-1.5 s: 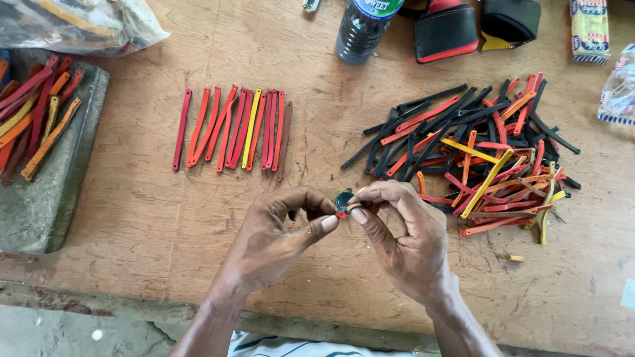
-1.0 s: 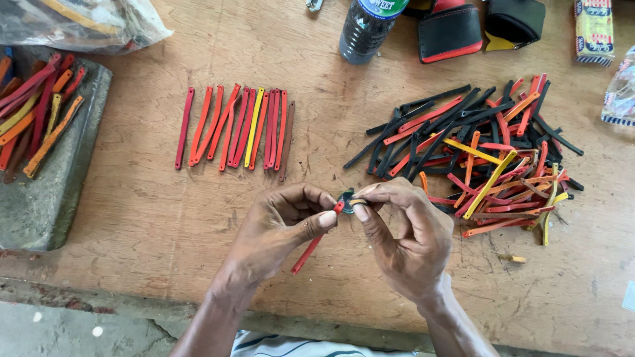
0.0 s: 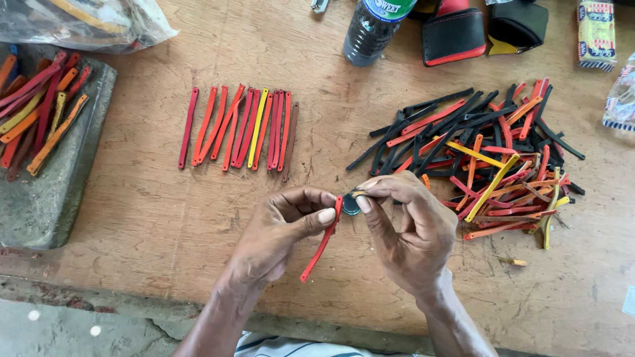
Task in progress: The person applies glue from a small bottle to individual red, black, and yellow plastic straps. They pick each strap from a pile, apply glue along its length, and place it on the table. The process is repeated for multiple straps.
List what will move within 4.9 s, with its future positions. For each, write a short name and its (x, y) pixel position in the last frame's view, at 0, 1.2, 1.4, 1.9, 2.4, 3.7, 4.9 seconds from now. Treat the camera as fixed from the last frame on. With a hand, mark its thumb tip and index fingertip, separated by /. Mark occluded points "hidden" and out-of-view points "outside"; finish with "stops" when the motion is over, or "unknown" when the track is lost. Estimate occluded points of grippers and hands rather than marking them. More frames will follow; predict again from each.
red strap: (325, 240) (332, 240) (333, 240) (332, 238) (334, 238) (311, 212) (335, 218)
small glue applicator: (358, 193) (344, 209) (354, 204) (349, 205) (352, 192) (350, 202) (346, 190)
left hand: (329, 217)/(334, 205) (326, 208)/(332, 197) (328, 211)/(329, 199) (327, 208)/(319, 197) (329, 209)/(321, 196) (308, 201)/(305, 198) (330, 226)/(328, 178)
right hand: (352, 206)/(363, 194) (347, 217)/(358, 206) (359, 208)/(371, 198) (350, 212)/(363, 201) (358, 200)/(370, 188) (354, 208)/(355, 196) (351, 199)/(358, 184)

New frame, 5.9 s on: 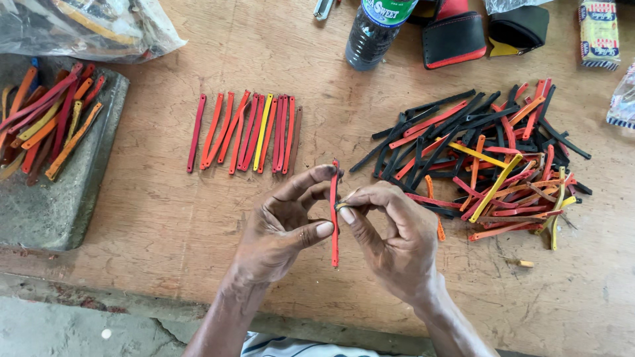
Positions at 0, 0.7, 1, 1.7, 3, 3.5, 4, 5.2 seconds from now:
red strap: (334, 214) (331, 206) (332, 208) (330, 209) (323, 194) (320, 190) (317, 186) (324, 208)
small glue applicator: (341, 205) (343, 232) (340, 219) (338, 220) (338, 246) (340, 233) (339, 239) (366, 199)
left hand: (328, 231)/(327, 172) (327, 234)/(324, 164) (328, 237)/(326, 168) (327, 238)/(325, 165) (325, 235)/(314, 151) (324, 232)/(307, 148) (320, 232)/(303, 144) (323, 252)/(318, 163)
right hand: (343, 213)/(353, 202) (344, 235)/(351, 227) (341, 226)/(351, 216) (342, 226)/(352, 215) (340, 246)/(348, 237) (344, 238)/(355, 229) (341, 249)/(349, 238) (370, 205)/(379, 194)

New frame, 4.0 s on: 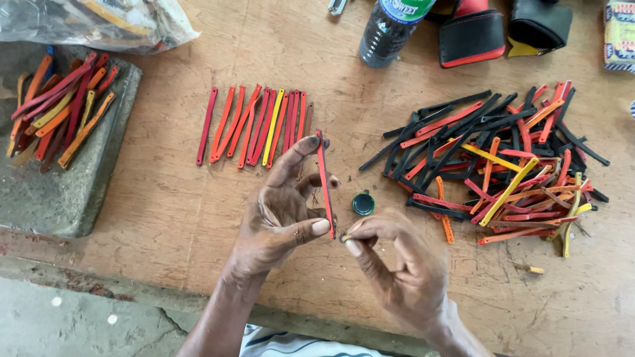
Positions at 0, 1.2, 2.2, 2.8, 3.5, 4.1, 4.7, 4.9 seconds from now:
red strap: (324, 183) (330, 206) (340, 223) (334, 213) (331, 196) (314, 157) (315, 135) (316, 138)
small glue applicator: (345, 237) (373, 198) (354, 168) (346, 185) (340, 229) (341, 242) (352, 223) (357, 219)
left hand: (326, 229)/(311, 140) (329, 249)/(326, 160) (337, 267)/(340, 177) (333, 255)/(331, 166) (331, 236)/(325, 151) (299, 189)/(316, 132) (296, 153)/(320, 110) (300, 146)/(321, 102)
right hand: (347, 248)/(355, 236) (377, 204)/(387, 193) (362, 179)/(368, 163) (352, 197)/(358, 180) (346, 236)/(350, 222) (346, 250)/(352, 238) (357, 231)/(362, 221) (362, 226)/(367, 216)

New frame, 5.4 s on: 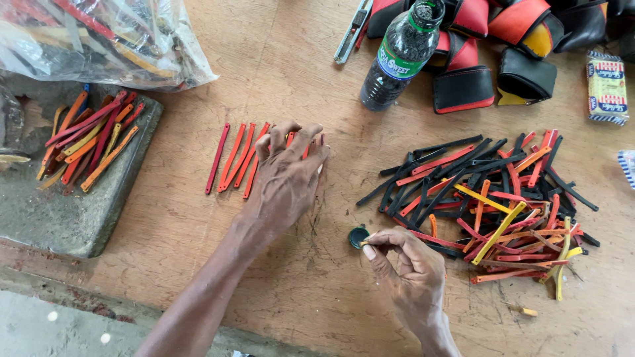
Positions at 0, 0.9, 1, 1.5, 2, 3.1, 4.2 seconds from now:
black strap: hidden hidden hidden hidden (410, 148) (393, 123) (375, 127)
black strap: hidden hidden hidden hidden hidden (404, 141) (374, 137)
black strap: (447, 145) (447, 145) (447, 145) (447, 145) (447, 145) (452, 139) (446, 128)
left hand: (319, 169)/(326, 149) (319, 179)/(326, 160) (320, 178)/(326, 157) (377, 195)/(377, 183) (399, 174)/(394, 150) (389, 162)/(384, 157) (396, 193)/(390, 195)

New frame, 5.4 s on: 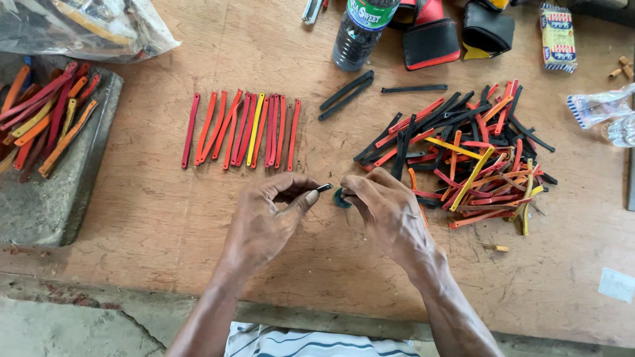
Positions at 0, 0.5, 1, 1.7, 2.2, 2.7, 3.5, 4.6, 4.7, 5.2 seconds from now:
small glue applicator: (343, 191) (357, 194) (354, 195) (361, 192) (359, 189) (355, 183) (344, 206) (335, 225) (351, 208) (343, 173)
black strap: (323, 187) (334, 200) (342, 202) (321, 234) (335, 232) (335, 233) (332, 227) (324, 212) (326, 207) (331, 204)
left hand: (316, 198)/(318, 188) (331, 209)/(331, 201) (337, 214)/(336, 209) (337, 210)/(342, 201) (337, 206)/(339, 197) (337, 206)/(340, 196) (329, 199)/(333, 188) (321, 188)/(315, 178) (322, 194)/(318, 184) (322, 207)/(319, 181)
right hand: (350, 200)/(346, 181) (359, 201)/(365, 185) (356, 201)/(363, 180) (363, 199)/(373, 185) (361, 196)/(373, 185) (359, 192)/(369, 181) (347, 210)/(356, 200) (336, 231)/(347, 224) (350, 213)/(357, 206) (348, 180)/(357, 168)

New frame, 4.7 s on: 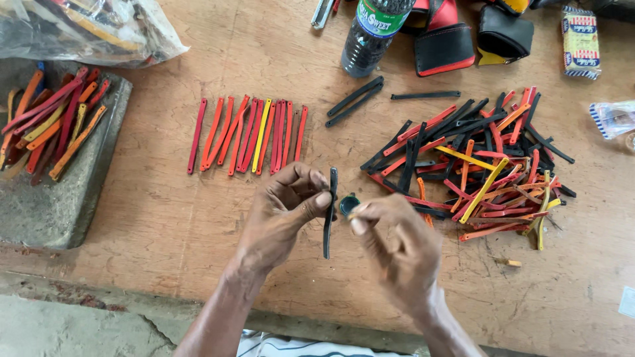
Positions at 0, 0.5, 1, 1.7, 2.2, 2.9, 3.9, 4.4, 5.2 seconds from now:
small glue applicator: (353, 215) (346, 180) (336, 203) (332, 210) (340, 213) (336, 209) (333, 227) (340, 229) (342, 236)
black strap: (328, 213) (334, 211) (329, 207) (326, 198) (332, 199) (326, 191) (324, 183) (321, 183) (328, 183)
left hand: (325, 201)/(321, 190) (325, 213)/(322, 187) (322, 210)/(319, 177) (322, 209)/(318, 166) (325, 218)/(326, 170) (325, 219)/(320, 161) (325, 223)/(317, 156) (322, 222)/(313, 152) (332, 221)/(320, 154)
right hand: (353, 221)/(360, 213) (351, 187)/(361, 175) (336, 211)/(347, 200) (333, 217)/(343, 207) (340, 216)/(351, 204) (339, 217)/(347, 208) (334, 233)/(343, 224) (340, 236)/(348, 229) (345, 241)/(355, 233)

